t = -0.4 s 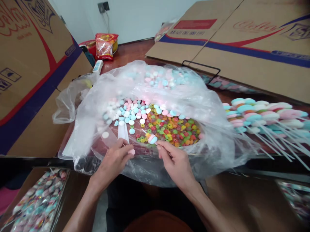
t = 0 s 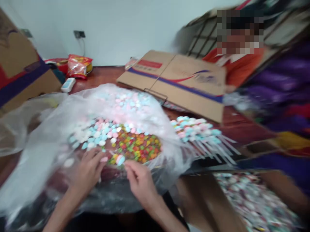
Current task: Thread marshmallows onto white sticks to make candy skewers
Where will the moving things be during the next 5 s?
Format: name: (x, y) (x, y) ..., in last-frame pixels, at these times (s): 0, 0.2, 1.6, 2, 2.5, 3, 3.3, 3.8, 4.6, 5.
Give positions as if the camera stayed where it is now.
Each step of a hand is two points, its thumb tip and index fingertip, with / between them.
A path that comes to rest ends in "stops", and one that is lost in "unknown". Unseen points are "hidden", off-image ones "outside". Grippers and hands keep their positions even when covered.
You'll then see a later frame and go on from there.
white stick with stacked candies: (121, 160) (123, 158) (123, 149) (122, 151) (121, 163) (119, 163) (116, 162) (116, 159) (133, 154) (132, 154)
pink and white marshmallow: (104, 159) (107, 152) (120, 163) (120, 160) (107, 152) (109, 153) (110, 153) (113, 154) (129, 148) (128, 148)
left hand: (106, 157)/(109, 156) (108, 153)/(108, 152) (124, 168)/(122, 156) (123, 162)/(122, 154) (108, 153)/(107, 149) (109, 156)/(110, 151) (108, 157)/(110, 152) (112, 158)/(114, 155) (116, 147)/(121, 146) (120, 148)/(125, 147)
right hand: (130, 165)/(124, 166) (130, 165)/(123, 166) (122, 159)/(122, 159) (123, 159)/(122, 160) (127, 168)/(125, 175) (124, 168)/(124, 178) (121, 168)/(120, 177) (118, 162)/(119, 173) (136, 159)/(136, 168) (136, 160)/(136, 169)

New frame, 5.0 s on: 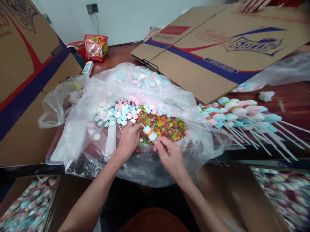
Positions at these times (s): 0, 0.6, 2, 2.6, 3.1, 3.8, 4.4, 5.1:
white stick with stacked candies: (152, 135) (154, 136) (144, 140) (140, 141) (144, 138) stops
pink and white marshmallow: (147, 130) (149, 130) (138, 135) (136, 138) (139, 133) (139, 133) (138, 134) (137, 134)
pale blue and white marshmallow: hidden hidden hidden hidden hidden hidden (117, 119) (124, 125)
left hand: (138, 130)/(144, 129) (139, 131)/(143, 128) (131, 130)/(132, 130) (132, 130)/(131, 129) (123, 124)/(127, 120) (120, 121)/(121, 121) (118, 119)/(121, 118) (123, 125)/(128, 124)
right hand: (155, 141)/(155, 149) (159, 143)/(156, 147) (150, 147)/(147, 151) (144, 145)/(145, 153) (149, 143)/(150, 153) (148, 144)/(149, 152) stops

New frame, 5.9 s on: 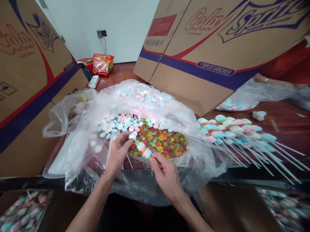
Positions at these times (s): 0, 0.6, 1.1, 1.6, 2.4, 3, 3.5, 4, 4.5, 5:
white stick with stacked candies: (146, 152) (145, 153) (143, 151) (141, 149) (142, 151) (261, 134) hidden hidden hidden hidden
pale blue and white marshmallow: (133, 135) (135, 139) (135, 139) (136, 142) (135, 141) hidden hidden hidden hidden hidden
clear printed bag of gummy rings: (161, 142) (161, 142) (161, 142) (161, 142) (161, 142) (161, 142) (161, 142) (150, 140) (149, 140) (152, 142)
left hand: (135, 139)/(133, 134) (133, 143)/(135, 135) (133, 143)/(136, 136) (136, 144)/(136, 139) (135, 141)/(135, 136) (131, 144)/(131, 139) (129, 142)/(131, 138) (122, 137)/(126, 133) (104, 134)/(106, 129) (112, 131)/(116, 127)
right hand: (151, 157)/(151, 166) (150, 156)/(150, 166) (147, 155)/(147, 164) (145, 151)/(145, 162) (147, 155)/(147, 165) (260, 141)/(249, 145) (245, 140)/(242, 136) (148, 134)/(157, 122) (153, 131)/(152, 132) (137, 146)/(138, 143)

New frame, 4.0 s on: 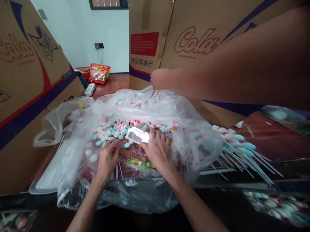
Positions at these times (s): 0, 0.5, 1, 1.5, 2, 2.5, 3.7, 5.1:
left hand: (118, 145)/(122, 141) (100, 142)/(102, 137) (108, 138)/(112, 134) (111, 137)/(113, 135) (110, 135)/(111, 133) (122, 135)/(121, 137) (94, 150)/(95, 148) (105, 145)/(107, 142)
right hand: (143, 141)/(151, 130) (148, 138)/(147, 139) (133, 154)/(134, 151) (125, 157)/(126, 149) (140, 151)/(140, 146) (166, 149)/(162, 148) (112, 160)/(108, 156) (118, 165)/(119, 175)

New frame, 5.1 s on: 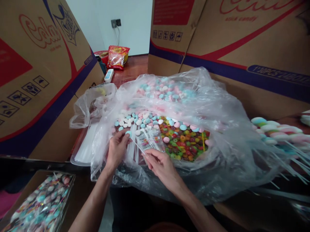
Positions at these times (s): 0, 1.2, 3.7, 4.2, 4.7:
blue marshmallow: (128, 133) (148, 143) (198, 133) (201, 131) (196, 141)
thin white stick: (142, 151) hidden (202, 139) (206, 139) (200, 147)
pastel two-tone marshmallow: hidden hidden hidden (166, 136) (179, 133)
left hand: (130, 133)/(130, 130) (143, 144)/(147, 141) unknown
right hand: (145, 154)/(145, 162) (144, 145)/(148, 156) (206, 138)/(197, 136) (210, 141)/(200, 143) (204, 149)/(194, 150)

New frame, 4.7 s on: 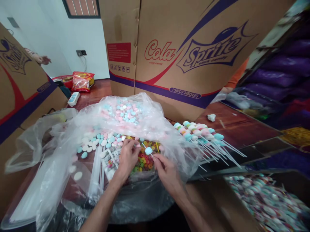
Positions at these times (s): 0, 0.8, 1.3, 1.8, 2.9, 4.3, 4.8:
blue marshmallow: (149, 151) (152, 155) (151, 156) (150, 156) (147, 162) (142, 162) (136, 162)
thin white stick: (152, 156) (156, 160) (155, 160) (154, 159) (151, 165) (146, 166) (139, 166)
pastel two-tone marshmallow: (138, 146) (136, 147) (133, 148) (142, 148) (138, 158) (133, 153) (131, 154)
left hand: (138, 147)/(140, 146) (136, 149)/(137, 145) (134, 149)/(137, 146) (140, 151)/(145, 149) (139, 158)/(144, 155) (134, 155)/(135, 149) (131, 158)/(131, 152)
right hand: (154, 157)/(150, 159) (159, 161)/(154, 165) (159, 162)/(155, 168) (158, 162)/(154, 165) (157, 170)/(153, 171) (151, 168)/(146, 175) (144, 168)/(142, 178)

